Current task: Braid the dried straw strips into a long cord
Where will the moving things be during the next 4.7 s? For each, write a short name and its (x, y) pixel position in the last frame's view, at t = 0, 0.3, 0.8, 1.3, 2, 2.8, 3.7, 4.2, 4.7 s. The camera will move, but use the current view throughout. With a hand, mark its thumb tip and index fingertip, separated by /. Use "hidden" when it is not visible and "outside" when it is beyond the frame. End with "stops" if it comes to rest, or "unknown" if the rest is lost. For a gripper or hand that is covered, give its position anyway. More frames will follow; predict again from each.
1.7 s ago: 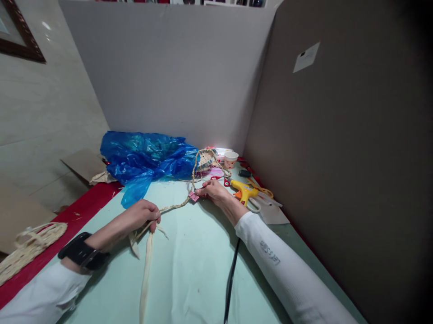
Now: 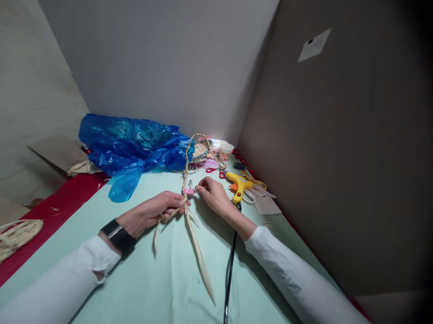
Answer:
left hand: (188, 207)/(185, 209) (189, 205)/(188, 205) (192, 210)/(189, 215) (188, 210)/(193, 216) (193, 201)/(193, 209) (194, 212)/(186, 215) (192, 212)/(186, 218) (189, 210)/(183, 222) (195, 223)/(198, 226)
right hand: (197, 189)/(198, 191) (189, 202)/(188, 210) (190, 204)/(191, 218) unknown

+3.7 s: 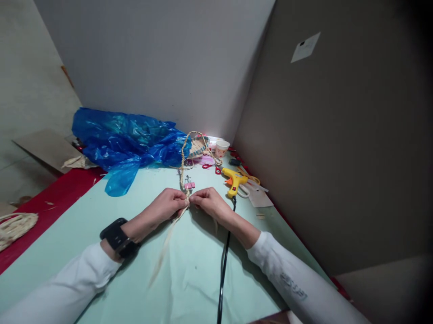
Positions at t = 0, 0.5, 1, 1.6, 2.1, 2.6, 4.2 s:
left hand: (190, 204)/(184, 210) (187, 202)/(181, 213) (193, 215)/(196, 218) (197, 200)/(194, 206) (195, 204)/(190, 211) (193, 203)/(191, 205) (195, 201)/(184, 209)
right hand: (191, 199)/(196, 209) (192, 202)/(192, 212) (190, 200)/(189, 208) (194, 201)/(189, 207) (198, 205)/(196, 209) (184, 218)/(187, 221) (199, 201)/(199, 204)

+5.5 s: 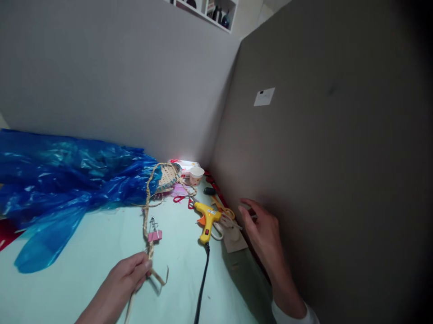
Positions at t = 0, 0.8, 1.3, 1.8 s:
braided straw cord: (145, 221) (142, 235) (145, 224) (147, 215)
left hand: (156, 258)/(142, 275) (150, 263)/(161, 263) unknown
right hand: (243, 206)/(240, 201) (101, 210)/(97, 209) (97, 185)/(100, 176) (121, 173)/(123, 166)

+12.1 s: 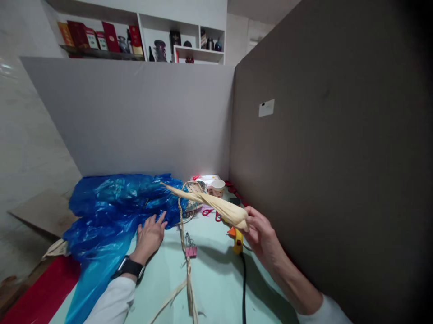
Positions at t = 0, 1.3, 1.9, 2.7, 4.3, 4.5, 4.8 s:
dried corn husk: (218, 205) (245, 262) (242, 267) (241, 270) hidden hidden hidden
left hand: (164, 223)/(165, 213) (243, 226)/(242, 226) (238, 231)/(234, 234) (237, 230)/(227, 240) unknown
right hand: (244, 218)/(246, 219) (245, 229)/(244, 214) (239, 234)/(239, 216) (251, 221)/(247, 219) (263, 201)/(258, 195) (255, 213)/(252, 204) (265, 214)/(253, 208)

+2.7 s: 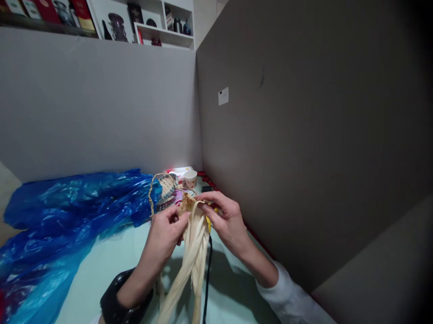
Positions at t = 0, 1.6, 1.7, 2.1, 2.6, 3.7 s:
dried corn husk: (194, 248) hidden hidden hidden (170, 189) (206, 239)
right hand: (203, 203)/(200, 202) (217, 184)/(214, 179) (215, 197)/(214, 189) (225, 196)/(215, 193) (222, 205)/(215, 205) (205, 205)/(204, 206)

